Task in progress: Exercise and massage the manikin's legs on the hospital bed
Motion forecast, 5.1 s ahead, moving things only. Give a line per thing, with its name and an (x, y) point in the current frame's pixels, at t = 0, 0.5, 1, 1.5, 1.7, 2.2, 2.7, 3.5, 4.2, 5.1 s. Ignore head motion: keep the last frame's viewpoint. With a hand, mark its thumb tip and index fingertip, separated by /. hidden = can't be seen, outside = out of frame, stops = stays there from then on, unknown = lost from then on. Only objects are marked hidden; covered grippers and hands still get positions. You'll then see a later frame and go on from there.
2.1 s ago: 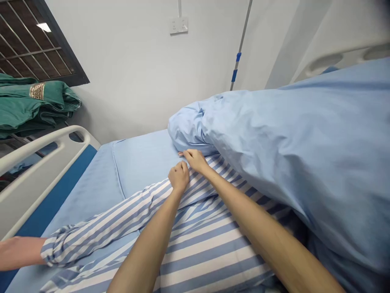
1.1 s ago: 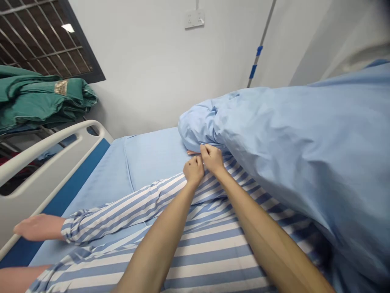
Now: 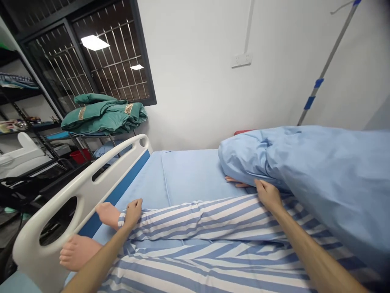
left hand: (142, 199)/(140, 209) (139, 200)/(141, 209) (139, 200)/(144, 204) (132, 195)/(135, 203) (139, 200)/(143, 206) (143, 203)/(146, 207) (146, 190)/(147, 199) (153, 199)/(157, 203) (149, 184)/(151, 192) (163, 196)/(167, 202)
right hand: (255, 181)/(258, 190) (166, 185)/(172, 195) (139, 198)/(138, 207) unknown

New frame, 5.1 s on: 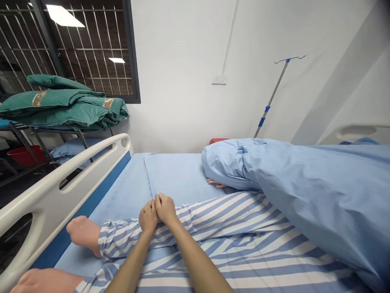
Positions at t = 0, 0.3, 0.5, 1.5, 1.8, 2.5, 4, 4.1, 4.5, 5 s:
left hand: (153, 201)/(156, 208) (154, 201)/(157, 209) (155, 195)/(157, 203) (162, 197)/(167, 202) (164, 197)/(168, 204) (173, 194)/(175, 204) (186, 193)/(187, 195) (187, 196)/(187, 196) (185, 194)/(185, 199) (188, 194)/(189, 199)
right hand: (158, 196)/(157, 205) (162, 196)/(161, 207) (164, 195)/(163, 206) (170, 190)/(171, 201) (172, 196)/(170, 205) (177, 193)/(174, 202) (190, 188)/(190, 197) (191, 188)/(191, 197) (189, 185)/(188, 194) (192, 190)/(189, 197)

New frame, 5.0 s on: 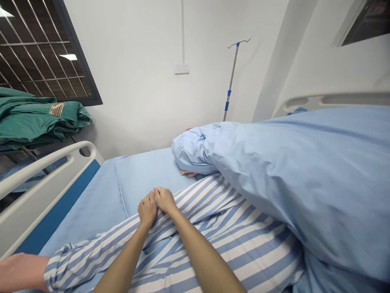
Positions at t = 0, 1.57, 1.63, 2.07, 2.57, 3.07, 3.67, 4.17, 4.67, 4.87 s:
left hand: (152, 195)/(155, 199) (161, 186)/(166, 197) (161, 182)/(165, 193) (167, 181)/(172, 191) unknown
right hand: (155, 190)/(155, 198) (164, 185)/(163, 194) (166, 184)/(165, 193) (173, 178)/(174, 187) (170, 176)/(172, 185) (175, 179)/(174, 188) (183, 174)/(184, 183) (185, 170)/(187, 179) (186, 174)/(187, 182) (190, 171)/(189, 180)

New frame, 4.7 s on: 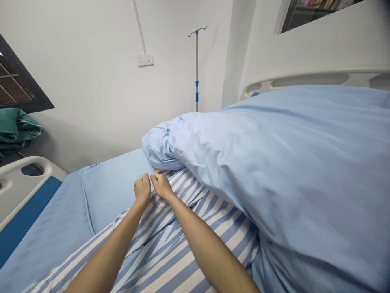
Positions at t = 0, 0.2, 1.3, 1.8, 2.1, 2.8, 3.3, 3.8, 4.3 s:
left hand: (147, 174)/(149, 184) (149, 165)/(151, 173) (160, 174)/(164, 182) (164, 165)/(169, 170) (166, 167)/(171, 172) (130, 199)/(131, 212) outside outside outside
right hand: (151, 175)/(153, 184) (154, 172)/(154, 181) (162, 169)/(160, 176) (168, 164)/(165, 171) (166, 164)/(167, 172) (167, 169)/(170, 175) (160, 182)/(163, 187) outside outside

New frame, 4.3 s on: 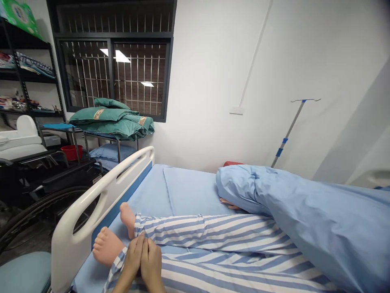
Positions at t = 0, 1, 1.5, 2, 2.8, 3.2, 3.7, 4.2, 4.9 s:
left hand: (145, 234)/(147, 240) (155, 241)/(156, 242) unknown
right hand: (147, 239)/(141, 250) (154, 230)/(150, 243) (155, 240)/(150, 247) (160, 238)/(152, 240) (163, 235)/(159, 245) (171, 234)/(163, 241) (171, 235)/(168, 246) (172, 238)/(168, 249) (180, 238)/(175, 248)

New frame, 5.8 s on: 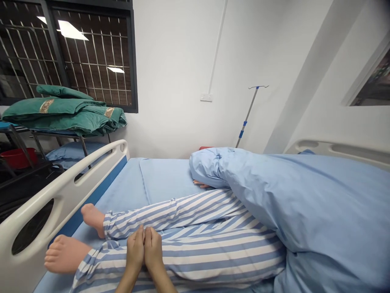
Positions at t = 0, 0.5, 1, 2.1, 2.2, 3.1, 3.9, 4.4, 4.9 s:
left hand: (145, 225)/(144, 239) (150, 228)/(152, 238) (148, 230)/(152, 230) (151, 227)/(155, 228) (150, 227)/(155, 227) (161, 222)/(162, 231) (163, 226)/(164, 235) (165, 219)/(163, 233) (167, 224)/(172, 231)
right hand: (149, 227)/(144, 240) (151, 227)/(150, 240) (151, 228)/(148, 240) (155, 226)/(151, 239) (154, 226)/(151, 237) (164, 224)/(160, 234) (164, 224)/(162, 238) (169, 223)/(167, 235) (170, 216)/(170, 228)

